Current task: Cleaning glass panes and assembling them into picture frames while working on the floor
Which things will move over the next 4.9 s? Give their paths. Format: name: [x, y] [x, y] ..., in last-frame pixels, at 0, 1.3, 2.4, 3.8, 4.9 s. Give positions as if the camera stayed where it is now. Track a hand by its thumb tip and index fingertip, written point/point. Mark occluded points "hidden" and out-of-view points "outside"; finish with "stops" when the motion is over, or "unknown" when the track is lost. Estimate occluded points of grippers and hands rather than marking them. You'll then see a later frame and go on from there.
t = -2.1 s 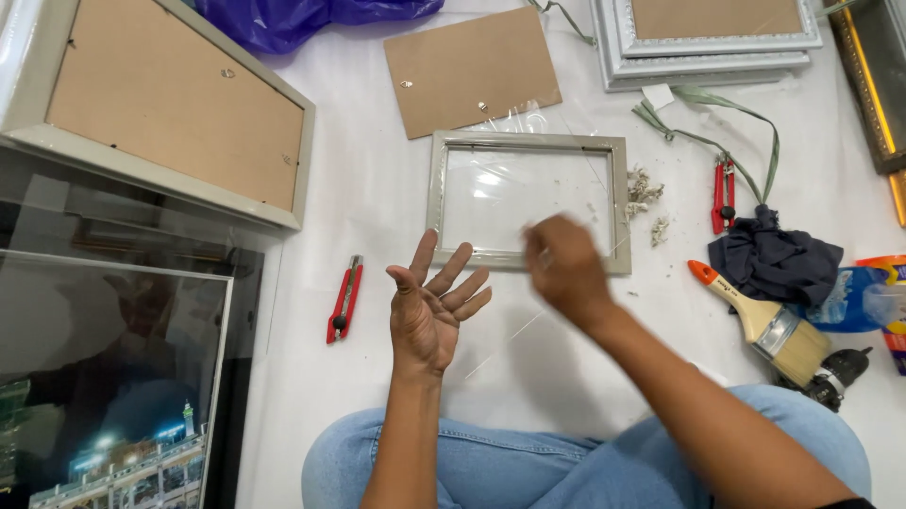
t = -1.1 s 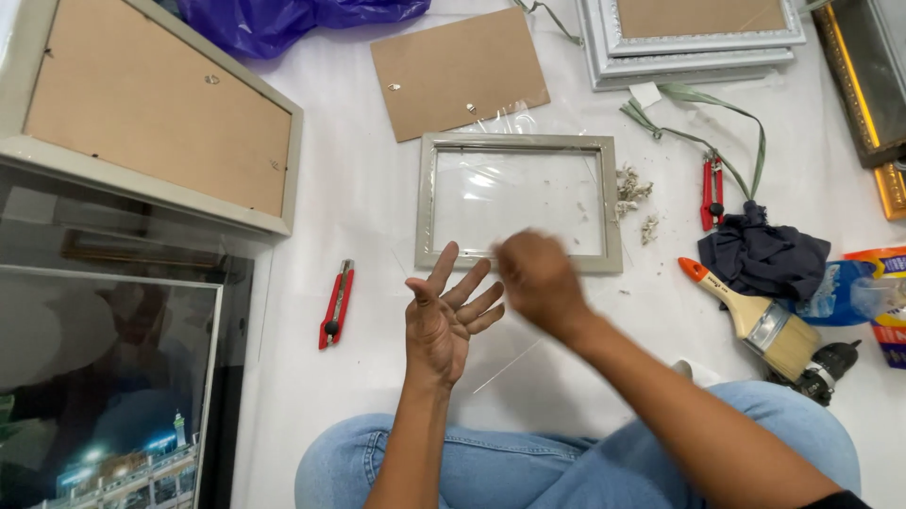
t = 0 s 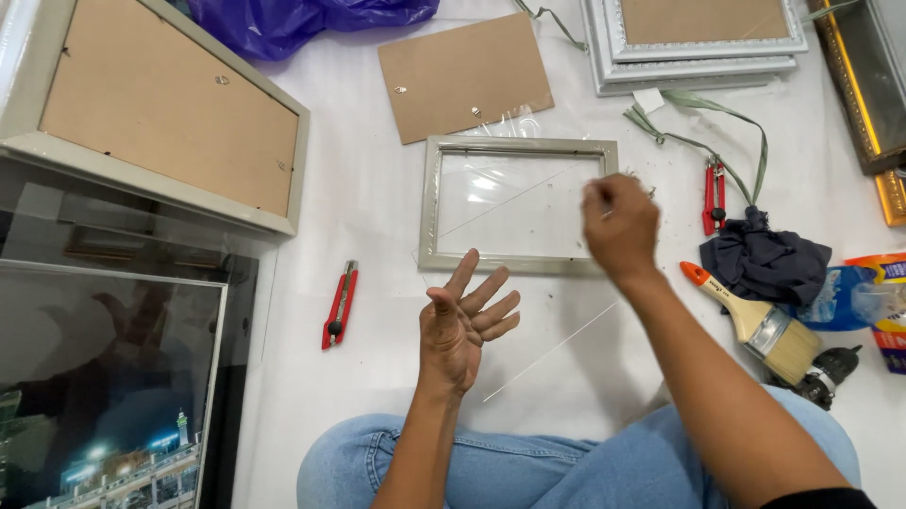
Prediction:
clear glass pane: [529, 274] [540, 284] [470, 259] [472, 253] [480, 263]
crumpled white wiping tissue: [604, 212] [544, 248] [434, 348] [615, 216] [639, 196]
left hand: [422, 285]/[474, 254] [420, 284]/[501, 260] [353, 276]/[389, 244] [315, 286]/[356, 247] [315, 284]/[350, 244]
right hand: [590, 189]/[591, 193] [524, 226]/[524, 233] [439, 357]/[446, 363] [616, 199]/[614, 197] [614, 192]/[629, 189]

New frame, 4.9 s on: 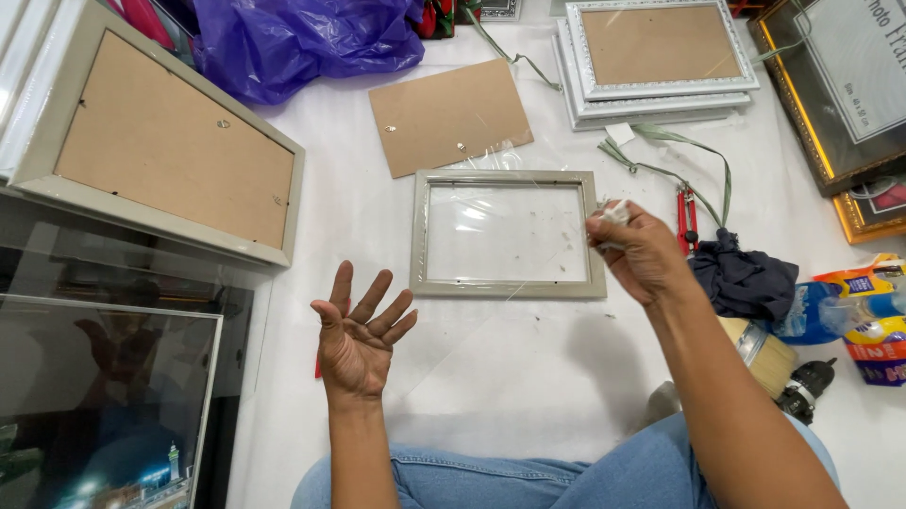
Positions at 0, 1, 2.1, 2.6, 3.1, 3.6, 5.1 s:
clear glass pane: [467, 283] [455, 281] [511, 300] [530, 305] [496, 312] [507, 287] [735, 131]
crumpled white wiping tissue: [613, 219] [435, 353] [531, 269] [535, 261] [623, 231] [626, 255] [720, 208]
empty grey picture frame: [507, 233] [507, 233] [507, 233] [507, 233] [507, 233] [507, 233] [552, 268]
left hand: [310, 302]/[345, 266] [339, 297]/[367, 268] [409, 301]/[445, 278] [424, 299]/[460, 282] [308, 323]/[375, 285] [311, 298]/[368, 282] [402, 328]/[395, 326]
right hand: [590, 216]/[604, 213] [444, 355]/[439, 353] [516, 248]/[518, 253] [522, 242]/[522, 248] [647, 194]/[616, 214] [615, 213]/[599, 226] [772, 166]/[739, 175]

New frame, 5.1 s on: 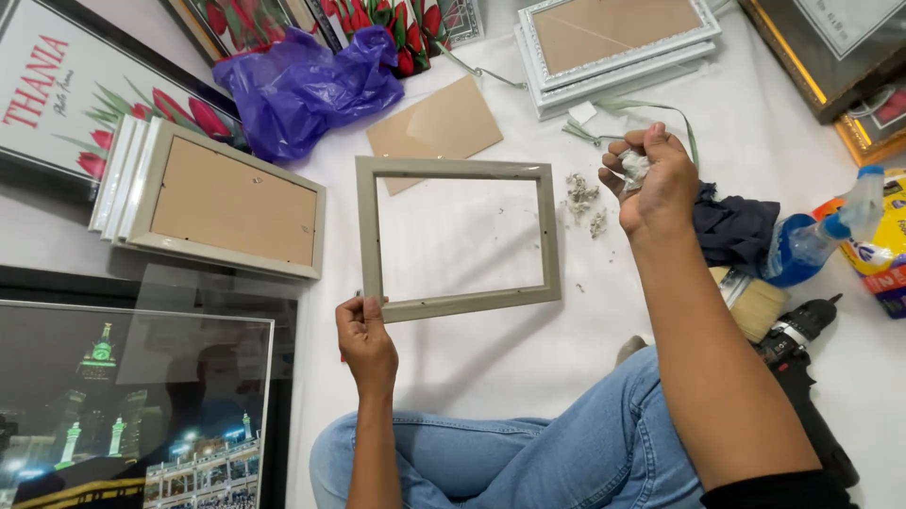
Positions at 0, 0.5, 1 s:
crumpled white wiping tissue: [633, 167] [654, 159] [663, 155]
empty grey picture frame: [459, 238] [481, 207] [534, 212]
left hand: [369, 298]/[371, 300] [428, 246]/[422, 247] [521, 268]/[526, 238]
right hand: [667, 120]/[639, 135] [699, 115]/[673, 122] [710, 115]/[689, 113]

